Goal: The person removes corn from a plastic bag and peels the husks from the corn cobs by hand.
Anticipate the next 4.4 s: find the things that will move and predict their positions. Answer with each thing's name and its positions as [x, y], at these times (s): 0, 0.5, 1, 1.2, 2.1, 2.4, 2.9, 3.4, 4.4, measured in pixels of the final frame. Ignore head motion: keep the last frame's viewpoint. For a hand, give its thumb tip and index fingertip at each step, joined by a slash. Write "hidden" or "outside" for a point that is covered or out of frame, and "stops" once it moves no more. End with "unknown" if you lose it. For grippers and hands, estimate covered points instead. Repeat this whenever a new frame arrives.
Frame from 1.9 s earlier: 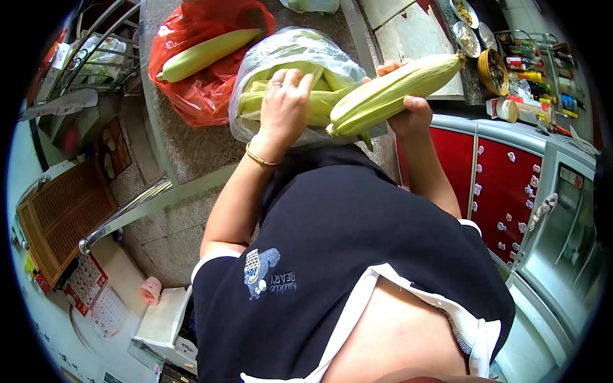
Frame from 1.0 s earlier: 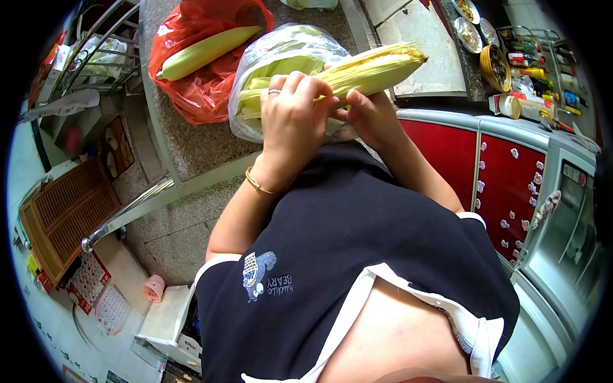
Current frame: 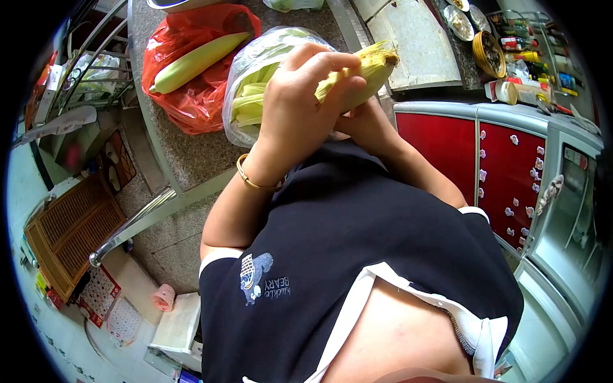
partly husked ear of corn: [352, 82] [358, 78] [366, 84] [383, 79] [401, 90] [379, 87] [373, 78] [379, 82] [372, 81]
left hand: [357, 80]/[351, 58] [297, 67]/[294, 59] [297, 116]/[269, 92] [290, 111]/[273, 107] [298, 98]/[303, 102] [308, 92]/[319, 75] [340, 86]/[339, 69] [300, 83]/[295, 81] [333, 102]/[327, 97]
right hand: [317, 118]/[319, 83] [322, 112]/[322, 84] [350, 105]/[347, 83] [390, 91]/[384, 67] [433, 100]/[407, 59] [424, 80]/[380, 57] [382, 82]/[355, 63] [396, 78]/[372, 62] [387, 81]/[361, 63]

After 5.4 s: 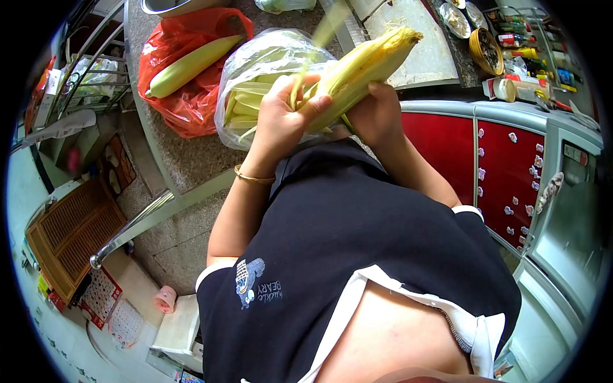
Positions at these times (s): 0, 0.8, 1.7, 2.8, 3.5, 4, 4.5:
partly husked ear of corn: [360, 75] [361, 78] [355, 69] [434, 71] [366, 74] [351, 67] [353, 78]
left hand: [325, 99]/[309, 78] [315, 96]/[306, 98] [326, 106]/[321, 108] [279, 102]/[268, 87] [329, 104]/[323, 92] [327, 99]/[315, 74] [328, 97]/[320, 85]
right hand: [372, 81]/[352, 57] [385, 84]/[353, 57] [342, 73]/[341, 60] [462, 70]/[442, 35] [372, 67]/[356, 44] [365, 59]/[343, 42] [369, 70]/[346, 51]

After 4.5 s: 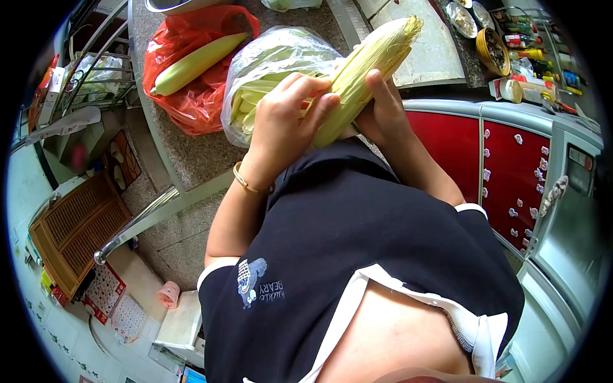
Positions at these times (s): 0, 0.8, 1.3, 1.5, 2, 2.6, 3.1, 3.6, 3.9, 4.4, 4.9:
partly husked ear of corn: [360, 79] [359, 79] [366, 95] [374, 102] [378, 135] [368, 111] [356, 101] [347, 103] [352, 111] [352, 107] [335, 123]
pale green corn husk leaves: hidden hidden hidden hidden hidden [351, 118] [328, 101] [311, 113] [308, 128] [308, 105] [308, 82]
left hand: [335, 98]/[327, 85] [321, 87]/[317, 76] [340, 92]/[343, 77] [341, 103]/[347, 96] [368, 135]/[365, 122] [344, 129]/[335, 125] [303, 92]/[309, 92] [276, 105]/[285, 103] [276, 104]/[277, 105] [326, 107]/[326, 102] [301, 85]/[298, 88]
right hand: [377, 71]/[353, 51] [352, 91]/[342, 62] [342, 134]/[334, 90] [339, 140]/[333, 94] [334, 151]/[320, 104] [329, 137]/[321, 100] [336, 131]/[324, 89] [334, 129]/[325, 92] [340, 134]/[333, 96] [334, 132]/[336, 91] [318, 144]/[325, 109]

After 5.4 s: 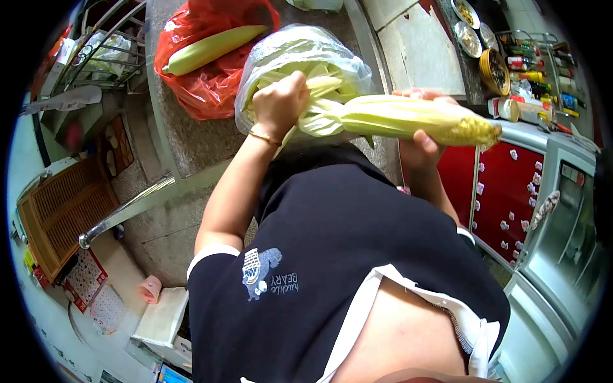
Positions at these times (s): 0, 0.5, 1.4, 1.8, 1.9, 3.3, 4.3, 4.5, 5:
partly husked ear of corn: [412, 119] [386, 85] [416, 45] [406, 37] [403, 32] outside outside [337, 35] [353, 97]
ear of corn in green husk: [213, 49] [213, 49] [213, 49] [213, 49] [213, 48] [151, 115] [184, 57] [202, 66] [204, 53]
pale green corn husk leaves: [312, 103] [294, 106] [302, 108] [310, 105] [270, 102] stops
left hand: [303, 84]/[301, 87] [345, 109]/[336, 70] [331, 79]/[316, 66] [317, 66]/[312, 54] [235, 34]/[232, 22] [131, 127]/[150, 105] [199, 68]/[171, 58] [222, 65]/[203, 47] [329, 105]/[340, 74]
right hand: [419, 133]/[440, 98] [391, 84]/[395, 68] [449, 51]/[436, 44] [442, 36]/[432, 32] [441, 30]/[428, 26] [232, 15]/outside [228, 1]/outside [312, 43]/[319, 9] [357, 113]/[353, 78]

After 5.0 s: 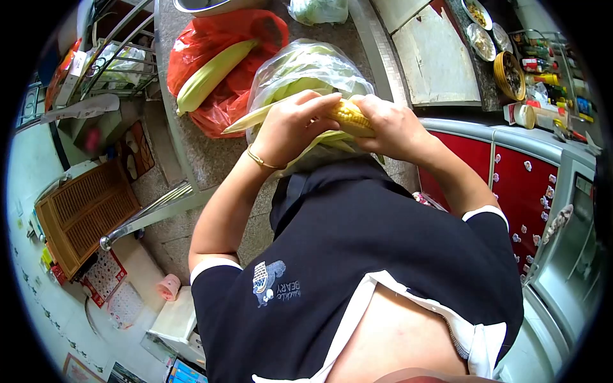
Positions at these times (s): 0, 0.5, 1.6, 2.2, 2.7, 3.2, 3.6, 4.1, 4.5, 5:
partly husked ear of corn: [356, 121] [367, 142] [363, 134] [373, 145] [345, 131] [371, 146] [382, 148] [363, 143] [381, 146] [391, 152]
left hand: [331, 131]/[340, 100] [325, 114]/[325, 113] [325, 113]/[319, 112] [316, 100]/[314, 95] [323, 101]/[328, 119] [305, 96]/[294, 106] [313, 103]/[314, 104] [325, 101]/[323, 104] [335, 96]/[327, 98] [338, 95]/[328, 97]
right hand: [360, 137]/[356, 102] [350, 146]/[345, 119] [343, 125]/[338, 108] [358, 146]/[346, 125] [348, 148]/[343, 115] [362, 151]/[359, 121] [382, 126]/[355, 133] [360, 124]/[338, 129] [377, 111]/[346, 120] [392, 121]/[362, 131]

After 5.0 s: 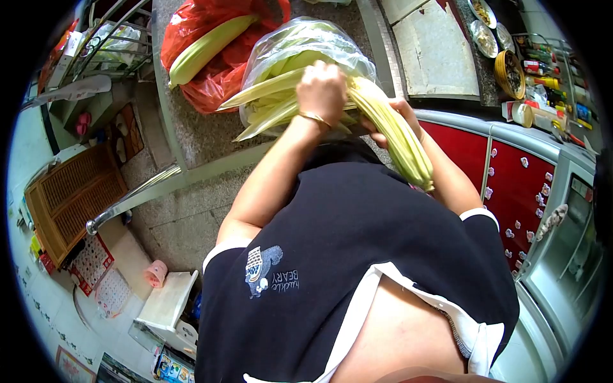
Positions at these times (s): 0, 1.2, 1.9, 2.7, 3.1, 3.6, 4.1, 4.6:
partly husked ear of corn: [393, 130] [401, 126] [349, 12] [332, 9] stops
left hand: [339, 72]/[328, 73] [337, 79]/[328, 80] [307, 93]/[312, 72] [313, 89]/[309, 72] [307, 95]/[314, 70] [314, 92]/[318, 66] [255, 82]/[302, 78] [279, 85]/[313, 78]
right hand: [394, 100]/[362, 108] [405, 96]/[359, 104] [386, 6]/[375, 12] [351, 63]/[352, 53] [352, 71]/[352, 63] [341, 92]/[342, 71] [319, 114]/[305, 83] [304, 152]/[279, 93]

